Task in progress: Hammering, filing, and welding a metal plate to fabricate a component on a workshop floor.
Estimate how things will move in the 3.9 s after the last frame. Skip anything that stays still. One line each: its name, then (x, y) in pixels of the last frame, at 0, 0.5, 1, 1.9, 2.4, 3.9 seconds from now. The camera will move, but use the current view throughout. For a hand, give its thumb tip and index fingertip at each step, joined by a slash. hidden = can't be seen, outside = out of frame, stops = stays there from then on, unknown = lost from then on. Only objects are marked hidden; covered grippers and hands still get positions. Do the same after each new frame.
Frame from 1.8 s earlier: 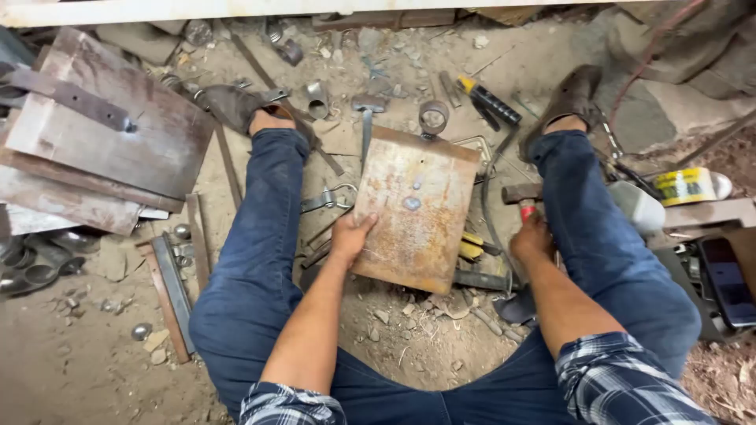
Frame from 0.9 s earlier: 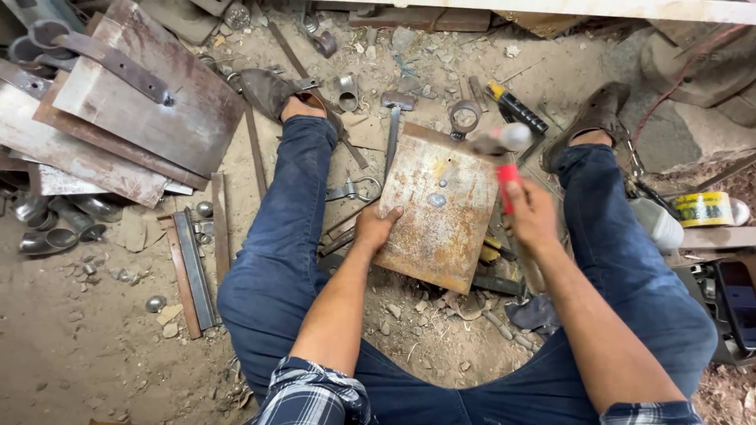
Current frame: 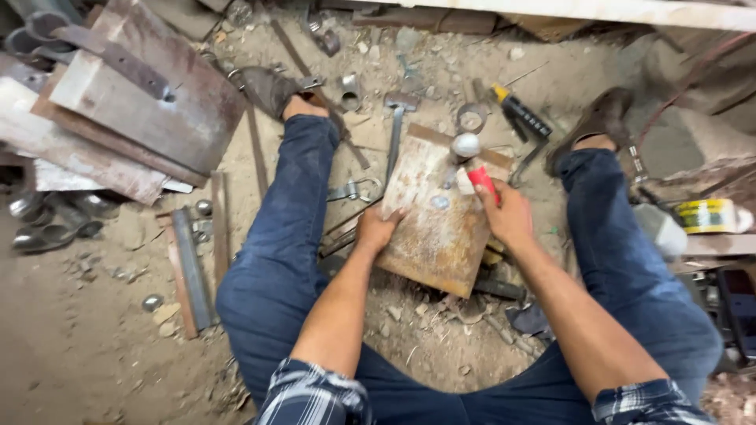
rusty metal plate with ring socket: (442, 210) (443, 210) (441, 207) (442, 195) (413, 176) (439, 186)
hammer with red-banded wooden handle: (482, 182) (487, 183) (547, 205) (573, 227) stops
left hand: (405, 211)/(393, 208) (405, 211)/(394, 211) (403, 209)/(397, 207) (401, 201)/(393, 208) (392, 225)/(403, 243) (435, 221)/(435, 239)
right hand: (479, 189)/(484, 181) (484, 188)/(489, 181) (536, 210)/(553, 203) (514, 189)/(517, 180) (504, 148)/(503, 149) (490, 130)/(493, 130)

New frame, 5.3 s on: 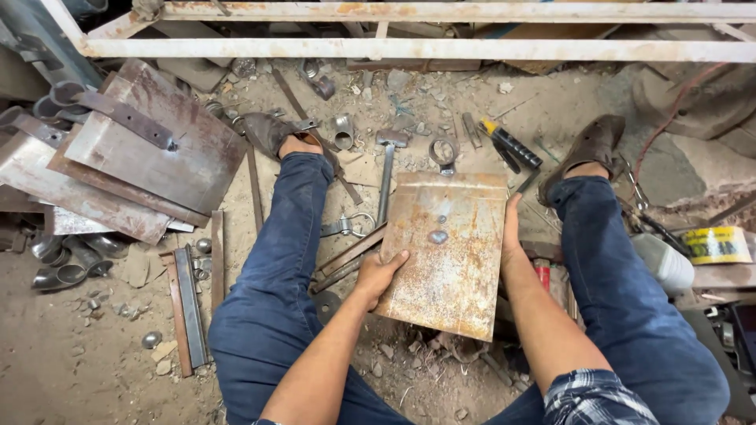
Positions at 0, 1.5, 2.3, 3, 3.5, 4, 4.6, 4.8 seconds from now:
rusty metal plate with ring socket: (442, 253) (447, 250) (449, 246) (456, 243) (452, 242) (454, 249) (443, 244) (439, 244)
hammer with red-banded wooden handle: (542, 274) (545, 273) (503, 213) (469, 211) (460, 207) (536, 239) (545, 257) (554, 245)
left hand: (407, 255)/(404, 258) (412, 253)/(407, 253) (414, 248)/(407, 251) (420, 245)/(408, 249) (418, 247)/(408, 245) (419, 251)/(409, 250) (407, 248)/(402, 250) (402, 250)/(399, 252)
right hand: (519, 192)/(476, 188) (534, 279)/(550, 253) (516, 210)/(515, 197) (489, 220)/(490, 213) (484, 211)/(483, 203) (548, 243)/(559, 233) (537, 270)/(557, 244) (503, 218)/(506, 205)

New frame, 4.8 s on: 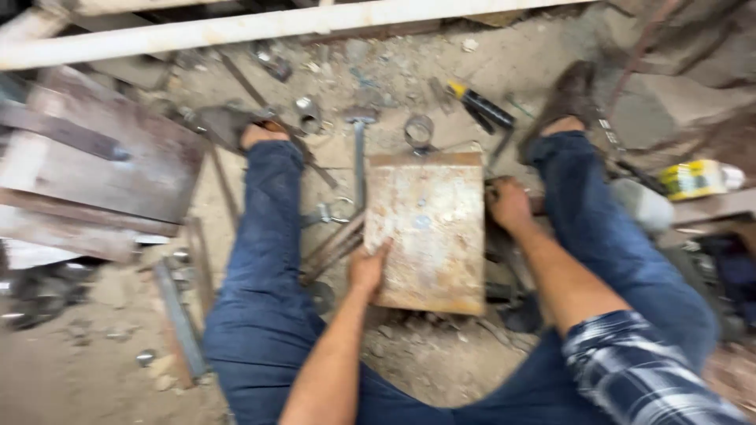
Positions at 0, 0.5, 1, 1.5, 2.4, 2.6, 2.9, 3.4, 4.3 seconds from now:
yellow and black welding electrode holder: (482, 107) (482, 107) (482, 107) (482, 107) (482, 107) (482, 107) (495, 107) (489, 109) (596, 208)
left hand: (389, 243)/(386, 244) (390, 246)/(390, 250) (392, 246)/(391, 249) (402, 243)/(396, 254) (403, 244)/(397, 253) (404, 243)/(401, 252) (405, 240)/(399, 250) (401, 243)/(393, 252) (398, 238)/(391, 247)
right hand: (487, 195)/(489, 181) (487, 171)/(488, 174) (499, 148)/(502, 147) (432, 171)/(435, 166) (434, 188)/(432, 165) (460, 160)/(456, 158) (507, 128)/(514, 115) (499, 120)/(508, 104) (583, 211)/(586, 202)

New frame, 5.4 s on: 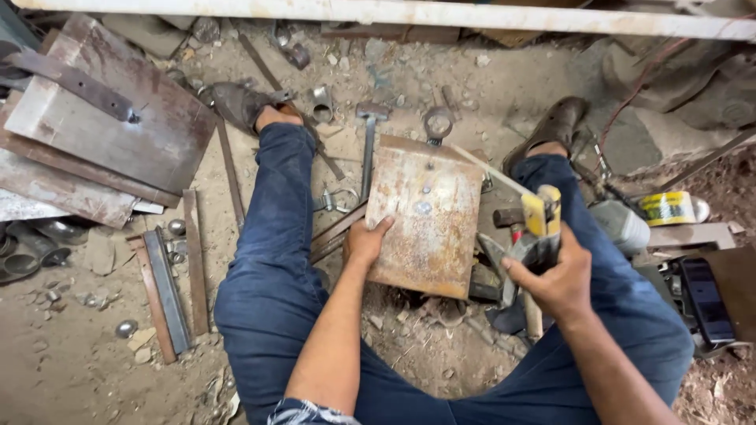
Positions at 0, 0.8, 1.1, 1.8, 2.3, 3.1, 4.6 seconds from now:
yellow and black welding electrode holder: (540, 234) (493, 217) (494, 214) (489, 214) (491, 214) (495, 219) (496, 223)
right hand: (506, 260)/(528, 230) (470, 243)/(492, 217) (470, 239)/(492, 219) (467, 243)/(490, 221) (468, 241)/(490, 219) (473, 247)/(495, 233) (471, 248)/(493, 224)

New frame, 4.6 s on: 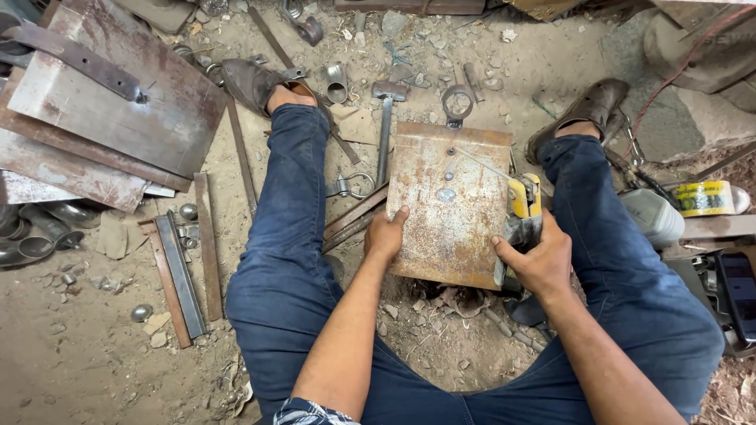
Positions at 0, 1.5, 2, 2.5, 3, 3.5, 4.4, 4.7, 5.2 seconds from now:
yellow and black welding electrode holder: (524, 214) (541, 213) (525, 212) (523, 212) (538, 209) (522, 211) (528, 214) (523, 214) (519, 212)

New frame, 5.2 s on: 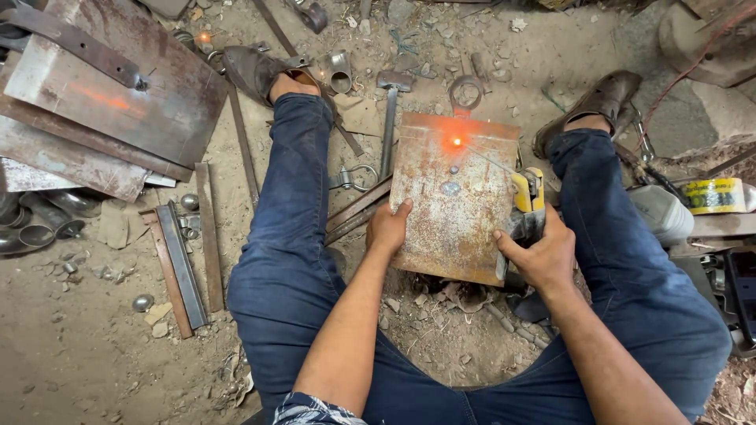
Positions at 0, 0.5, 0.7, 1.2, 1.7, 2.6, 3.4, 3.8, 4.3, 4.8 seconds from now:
hammer with red-banded wooden handle: hidden hidden (560, 235) (560, 235) (561, 236) outside (712, 159) (570, 168) (504, 179) (723, 161)
yellow and black welding electrode holder: (527, 208) (552, 213) (608, 164) (543, 116) (537, 120) stops
right hand: (497, 232)/(524, 206) (511, 229)/(545, 201) (555, 183)/(596, 169) (556, 125)/(563, 101) (568, 254)/(576, 254) (739, 249)/(677, 217) (583, 179)/(582, 183) (575, 195)/(565, 215) (512, 208)/(520, 224) (559, 205)/(557, 218)

